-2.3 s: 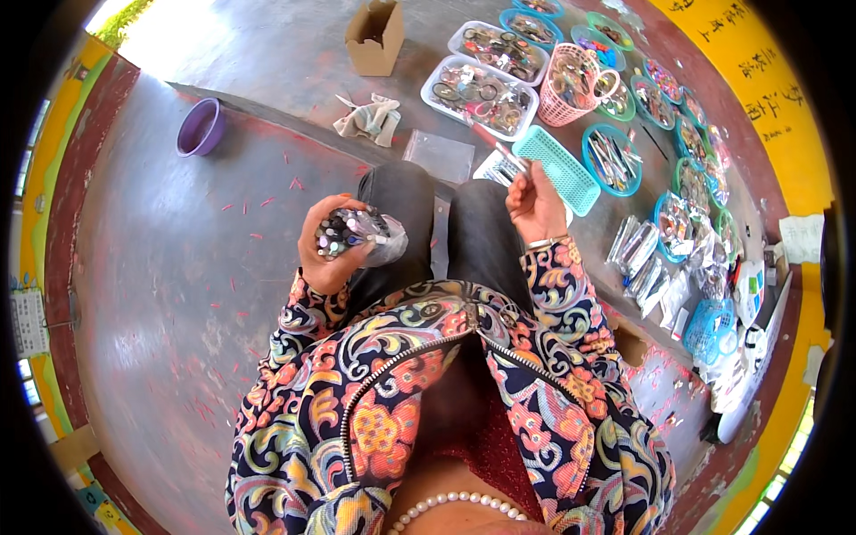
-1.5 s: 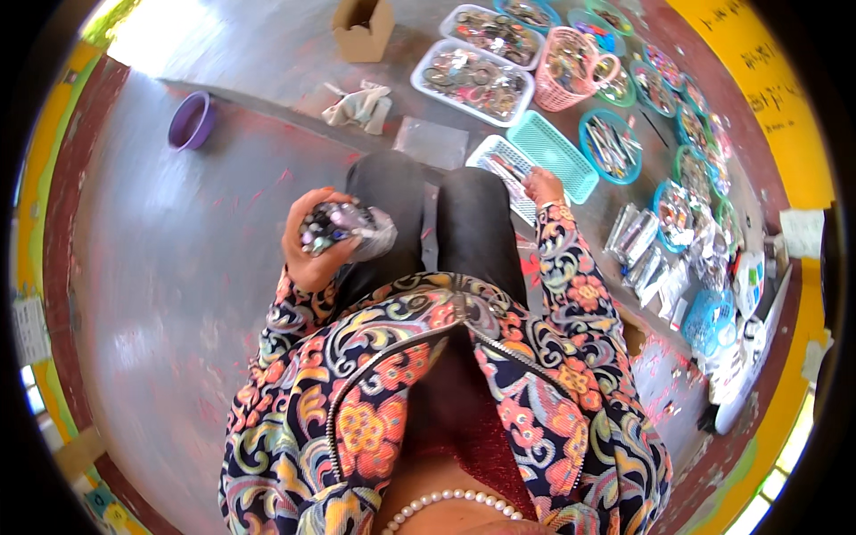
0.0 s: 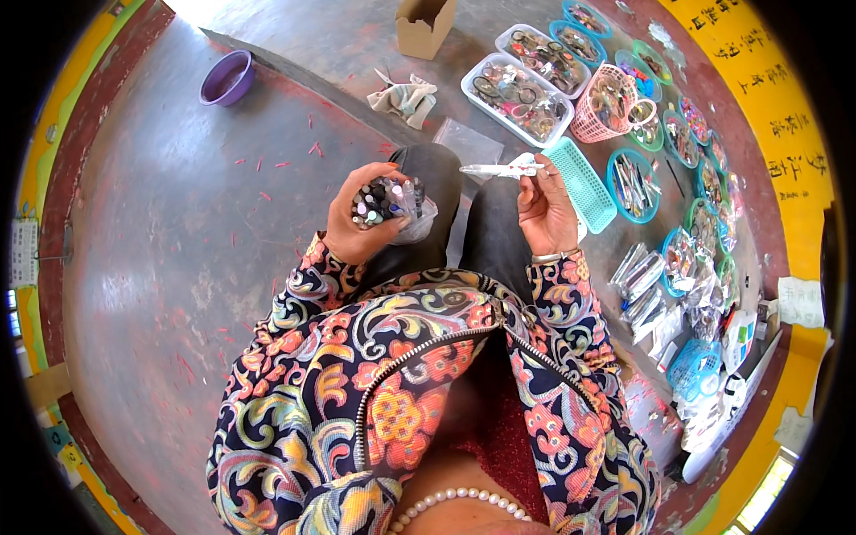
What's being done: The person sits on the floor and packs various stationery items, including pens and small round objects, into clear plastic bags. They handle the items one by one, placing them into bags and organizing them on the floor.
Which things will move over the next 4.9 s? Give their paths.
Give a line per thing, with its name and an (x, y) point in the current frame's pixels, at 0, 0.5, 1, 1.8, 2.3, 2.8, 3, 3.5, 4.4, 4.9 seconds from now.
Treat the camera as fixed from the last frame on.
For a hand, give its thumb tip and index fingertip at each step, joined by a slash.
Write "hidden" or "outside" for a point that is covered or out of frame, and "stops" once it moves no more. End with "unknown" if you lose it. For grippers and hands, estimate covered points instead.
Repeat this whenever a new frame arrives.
white pen: (499, 170) (576, 185) (536, 212) hidden hidden hidden hidden hidden hidden hidden
black and clear pen: hidden hidden hidden (426, 192) (500, 165) (504, 160) (536, 167) (539, 208) hidden hidden
white pen with a grey tip: hidden hidden hidden hidden hidden hidden hidden hidden (427, 186) (485, 179)
right hand: (546, 172)/(540, 161) (597, 198)/(592, 203) (554, 218)/(548, 219) (425, 205)/(424, 187) (549, 161)/(546, 153) (546, 175)/(539, 175) (559, 175)/(553, 180) (558, 227)/(557, 227) (426, 200)/(422, 175) (539, 162)/(531, 162)

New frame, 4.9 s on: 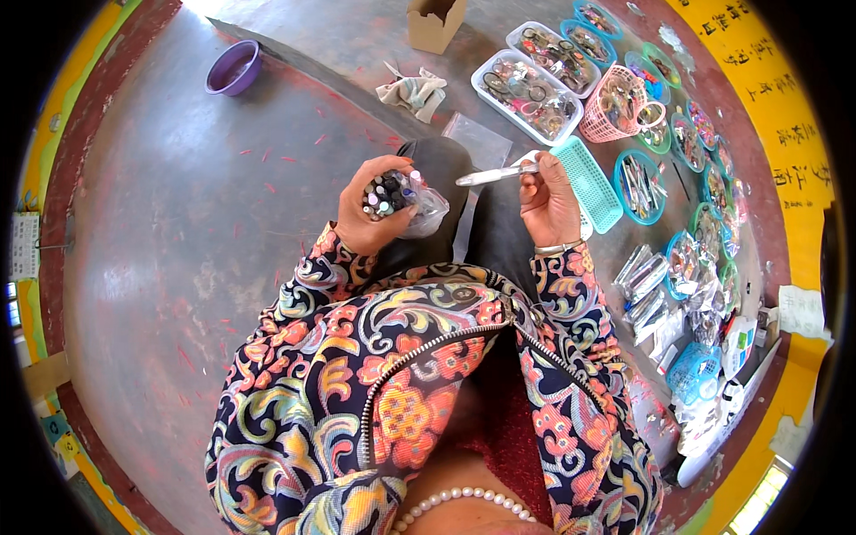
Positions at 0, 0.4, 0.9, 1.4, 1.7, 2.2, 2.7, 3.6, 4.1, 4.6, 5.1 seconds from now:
white pen with a grey tip: (496, 174) (526, 173) (549, 201) hidden hidden hidden hidden hidden hidden hidden hidden
pale pink pen: hidden hidden hidden (422, 183) (425, 186) (497, 162) (516, 147) (551, 191) (551, 191) hidden hidden
blue and clear pen: hidden hidden hidden hidden hidden hidden hidden hidden (426, 200) (488, 182) (511, 167)
right hand: (550, 159)/(543, 159) (569, 168)/(556, 175) (576, 215)/(571, 219) (490, 169)/(488, 158) (431, 202)/(428, 180) (551, 139)/(549, 128) (571, 162)/(564, 166) (570, 207)/(570, 204) (425, 210)/(430, 192) (521, 163)/(521, 151) (573, 169)/(567, 166)

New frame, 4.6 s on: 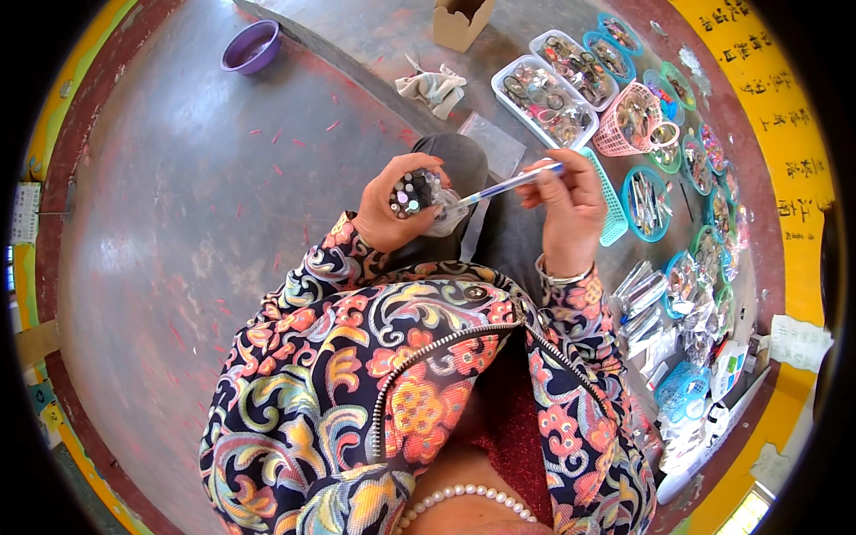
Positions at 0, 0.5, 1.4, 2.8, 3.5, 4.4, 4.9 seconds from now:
blue and clear pen: (508, 185) (527, 172) (552, 213) hidden hidden hidden hidden
white and yellow pen: hidden hidden hidden (523, 170) (582, 186) hidden hidden
right hand: (543, 169)/(544, 157) (588, 180)/(582, 177) (572, 228)/(570, 230) (593, 159)/(584, 154) (619, 202)/(609, 196) (549, 170)/(544, 162) (449, 198)/(453, 184)

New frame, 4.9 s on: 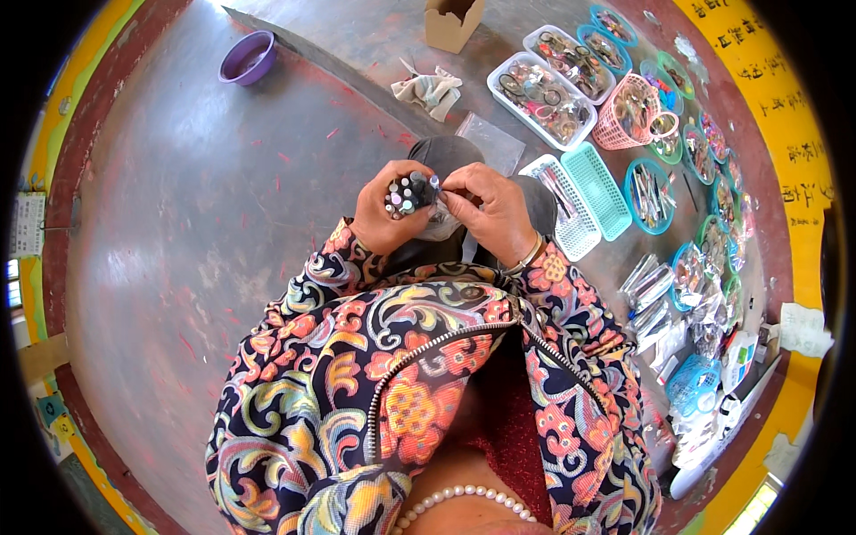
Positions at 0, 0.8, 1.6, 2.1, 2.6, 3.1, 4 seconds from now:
light blue pen: (435, 183) (435, 191) (472, 189) (522, 178) (577, 166) (563, 229) hidden
right hand: (444, 200)/(448, 186) (440, 210)/(444, 195) (485, 192)/(493, 171) (569, 179)/(569, 167) (594, 181)/(594, 176) (578, 245)/(576, 246) (450, 193)/(445, 166)

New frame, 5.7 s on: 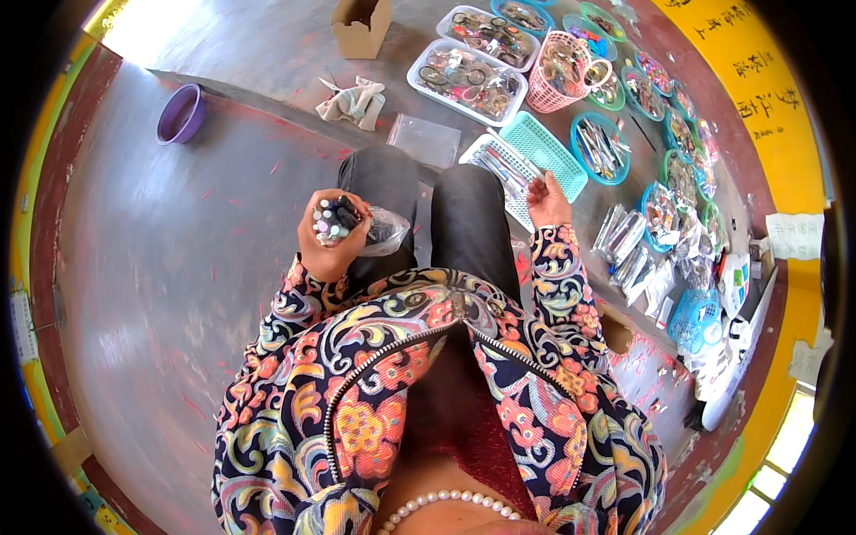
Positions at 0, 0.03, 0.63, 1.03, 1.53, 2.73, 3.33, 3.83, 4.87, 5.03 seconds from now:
thin black pen with white markings: hidden hidden hidden hidden (412, 188) (460, 142) (517, 189) hidden hidden hidden
thick black pen: hidden hidden hidden hidden hidden hidden hidden hidden (450, 151) (469, 142)
right hand: (550, 173)/(543, 173) (549, 178)/(543, 180) (532, 182)/(526, 184) (409, 186)/(402, 168) (435, 170)/(432, 157) (511, 150)/(504, 153) (536, 202)/(535, 203) (505, 159)/(502, 154) (506, 161)/(499, 149) (521, 158)/(515, 152)

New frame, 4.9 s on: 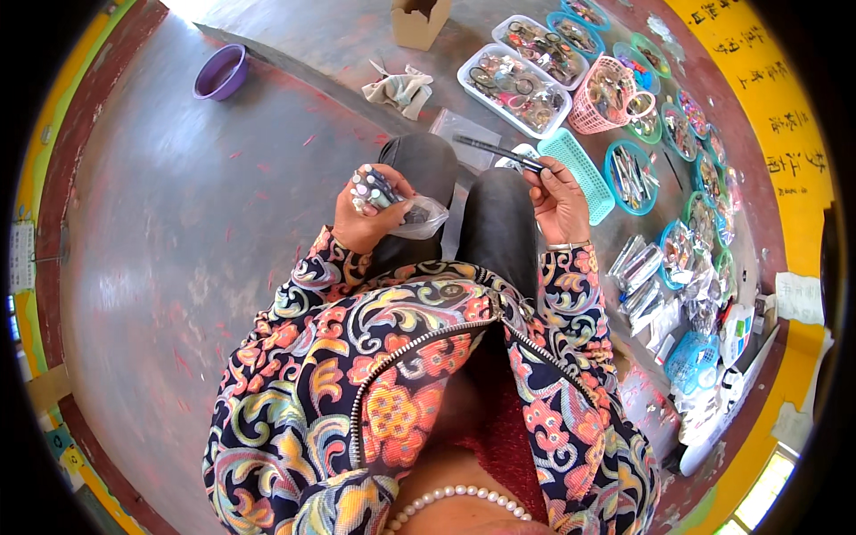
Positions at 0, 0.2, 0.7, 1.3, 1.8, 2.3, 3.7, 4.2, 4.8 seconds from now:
thick black pen: (499, 151) (517, 147) (562, 193) (542, 183) stops
dark blue pen: hidden hidden hidden hidden (407, 180) (456, 170) (536, 205) (531, 193) (537, 189)
right hand: (551, 171)/(546, 159) (564, 172)/(559, 165) (580, 216)/(578, 215) (560, 198)/(558, 195) (429, 186)/(421, 160) (480, 156)/(477, 145) (561, 219)/(557, 221) (548, 208)/(542, 206) (426, 203)/(426, 178)

